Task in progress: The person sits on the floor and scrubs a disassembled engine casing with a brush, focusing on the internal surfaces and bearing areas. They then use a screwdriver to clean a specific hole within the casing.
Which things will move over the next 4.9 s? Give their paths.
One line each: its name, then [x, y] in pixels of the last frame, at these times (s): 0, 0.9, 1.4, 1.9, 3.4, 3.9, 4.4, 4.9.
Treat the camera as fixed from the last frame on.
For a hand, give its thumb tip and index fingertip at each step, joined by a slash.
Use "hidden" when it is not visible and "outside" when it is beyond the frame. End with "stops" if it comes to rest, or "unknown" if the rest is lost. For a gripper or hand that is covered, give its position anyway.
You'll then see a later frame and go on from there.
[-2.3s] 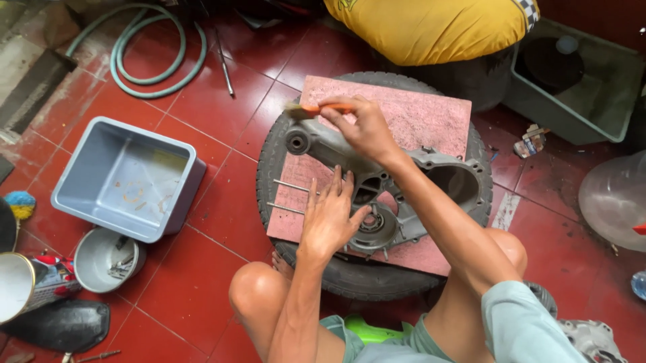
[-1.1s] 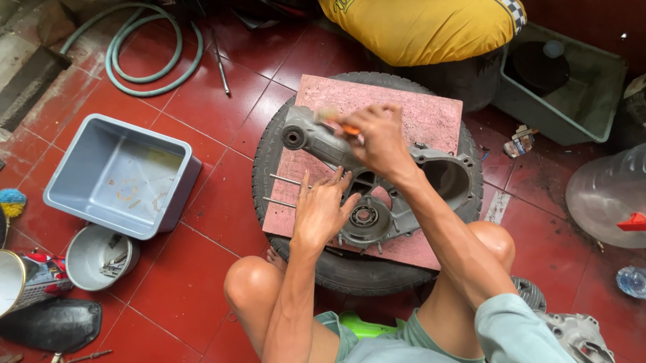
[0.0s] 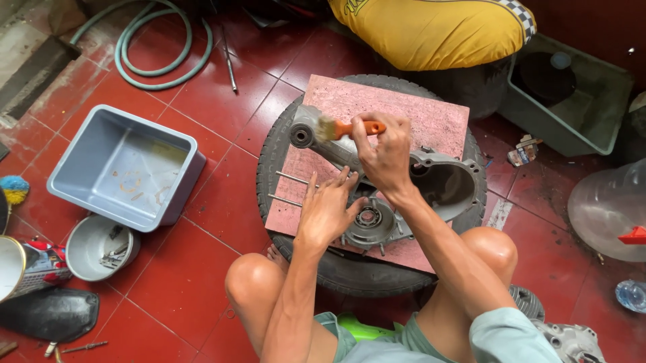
orange-handled paintbrush: [348, 128] [352, 134] [353, 147] [355, 150] [358, 131] [343, 146] [343, 155] [340, 141]
left hand: [364, 201]/[355, 177] [360, 202]/[344, 173] [363, 204]/[341, 182] [362, 203]/[338, 184] [359, 211]/[332, 183] [360, 212]/[335, 183] [358, 209]/[335, 187] [361, 207]/[346, 184]
right hand: [356, 119]/[353, 125] [359, 126]/[357, 132] [358, 138]/[358, 142] [358, 139]/[362, 152] [359, 126]/[358, 129] [349, 133]/[342, 145] [333, 155]/[333, 154] [338, 143]/[338, 145]

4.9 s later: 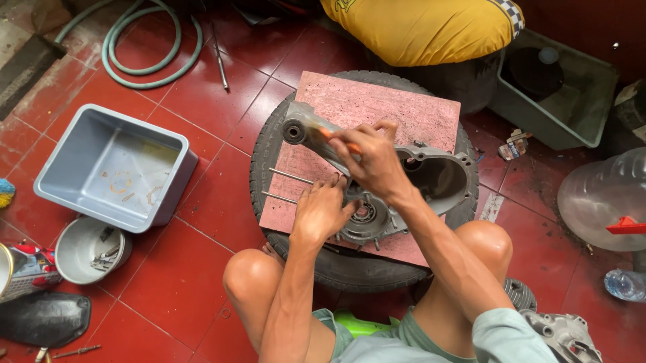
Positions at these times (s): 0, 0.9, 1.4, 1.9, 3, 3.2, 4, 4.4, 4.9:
orange-handled paintbrush: [335, 138] [342, 154] [374, 137] [372, 146] [355, 121] [359, 127] [382, 136] [377, 151] [347, 158]
left hand: [358, 204]/[341, 181] [356, 202]/[339, 179] [359, 200]/[334, 166] [359, 204]/[353, 173] [360, 202]/[343, 194] [360, 201]/[341, 191] [362, 190]/[348, 170] [347, 185]/[343, 177] [316, 159]/[316, 148]
right hand: [334, 140]/[334, 142] [343, 150]/[346, 153] [377, 129]/[376, 135] [383, 122]/[380, 139] [348, 128]/[351, 124] [354, 138]/[353, 131] [375, 139]/[373, 134] [375, 153]/[372, 150] [336, 165]/[334, 159]

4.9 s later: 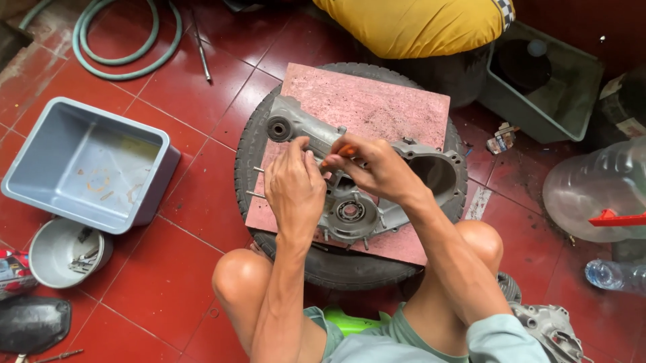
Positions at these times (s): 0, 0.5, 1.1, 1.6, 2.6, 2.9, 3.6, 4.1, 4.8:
orange-handled paintbrush: [341, 154] [350, 151] [384, 138] [406, 105] [407, 113] [398, 118] [400, 105] [421, 116] [435, 110]
grey metal engine casing with long arm and studs: [361, 175] [363, 175] [361, 176] [368, 174] [380, 175] [374, 174] [373, 173] stops
left hand: [309, 155]/[309, 143] [319, 158]/[316, 145] [332, 165]/[329, 145] [372, 180]/[352, 145] [375, 172]/[364, 159] [377, 176]/[368, 156] [373, 177]/[371, 157] [383, 163]/[377, 150] [370, 165]/[379, 128]
right hand: [330, 162]/[328, 155] [343, 149]/[343, 146] [376, 129]/[379, 125] [409, 86]/[409, 92] [400, 103]/[398, 104] [399, 102]/[395, 101] [397, 82]/[395, 85] [418, 101]/[416, 108] [440, 87]/[430, 100]

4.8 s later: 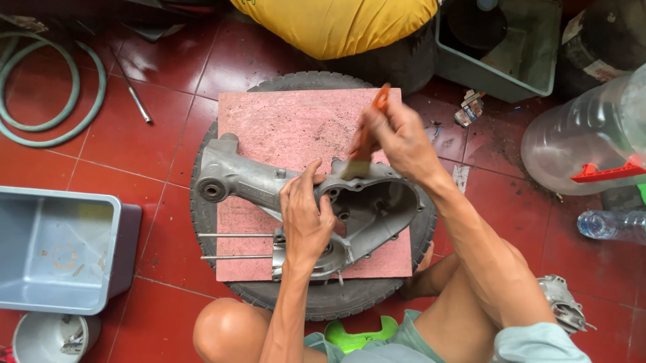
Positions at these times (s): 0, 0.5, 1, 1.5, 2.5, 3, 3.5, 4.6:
orange-handled paintbrush: [367, 133] [361, 132] [346, 134] [335, 147] [390, 144] [395, 136] [408, 137] [455, 176]
grey metal engine casing with long arm and studs: [323, 206] [323, 204] [324, 204] [326, 203] [324, 205] [321, 204] [319, 210] [332, 228]
left hand: [321, 199]/[318, 161] [322, 202]/[323, 167] [323, 201]/[291, 157] [328, 199]/[278, 157] [352, 193]/[359, 175] [351, 194]/[358, 175] [350, 198]/[361, 177] [402, 183]/[391, 175]
right hand: [365, 108]/[360, 123] [346, 118]/[350, 126] [364, 100]/[353, 113] [327, 133]/[325, 141] [379, 127]/[378, 133] [385, 119]/[383, 125] [413, 103]/[409, 111] [477, 164]/[468, 164]

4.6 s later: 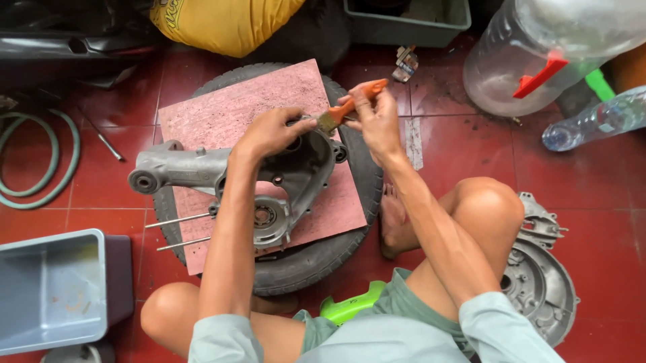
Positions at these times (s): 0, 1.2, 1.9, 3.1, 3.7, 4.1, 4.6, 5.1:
orange-handled paintbrush: [348, 105] [368, 92] [383, 97] [394, 91] [388, 110] [373, 131] [310, 129] [248, 164]
grey metal engine casing with long arm and studs: [264, 182] [275, 170] [295, 157] [291, 160] [285, 163] [277, 171] [267, 166] [258, 170]
left hand: [312, 126]/[308, 125] [317, 115]/[316, 118] [337, 112]/[343, 108] [331, 119]/[329, 122] [326, 119]/[325, 119] [323, 123]/[319, 118] [250, 156]/[250, 132] [248, 191]/[232, 156]
right hand: [359, 87]/[357, 92] [386, 72]/[380, 80] [399, 77]/[389, 86] [405, 72]/[398, 82] [390, 98]/[391, 101] [375, 119]/[377, 122] [309, 130]/[308, 128] [250, 162]/[250, 159]

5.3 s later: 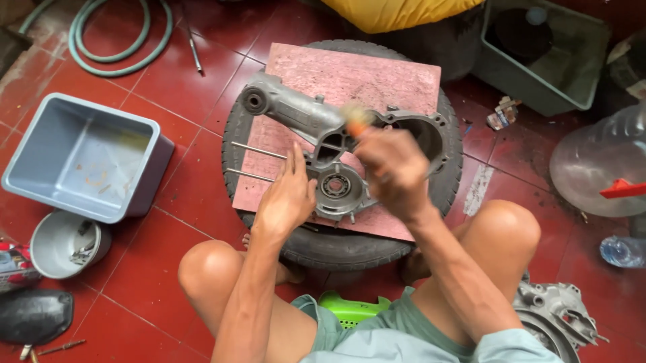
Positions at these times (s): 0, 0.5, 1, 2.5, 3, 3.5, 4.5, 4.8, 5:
orange-handled paintbrush: [361, 133] [339, 152] [318, 178] [325, 177] [326, 182] [320, 178] [377, 143] [372, 149] [373, 148]
left hand: [311, 186]/[295, 148] [305, 208]/[295, 171] [311, 218]/[306, 190] [313, 222]/[306, 192] [313, 227]/[308, 195] [316, 224]/[308, 192] stops
right hand: [362, 150]/[355, 150] [339, 173]/[334, 177] [328, 194]/[323, 195] [326, 189]/[326, 196] [316, 187]/[317, 192] [318, 187]/[310, 195] [370, 131]/[382, 135] [359, 143]/[361, 153] [359, 144]/[359, 152]

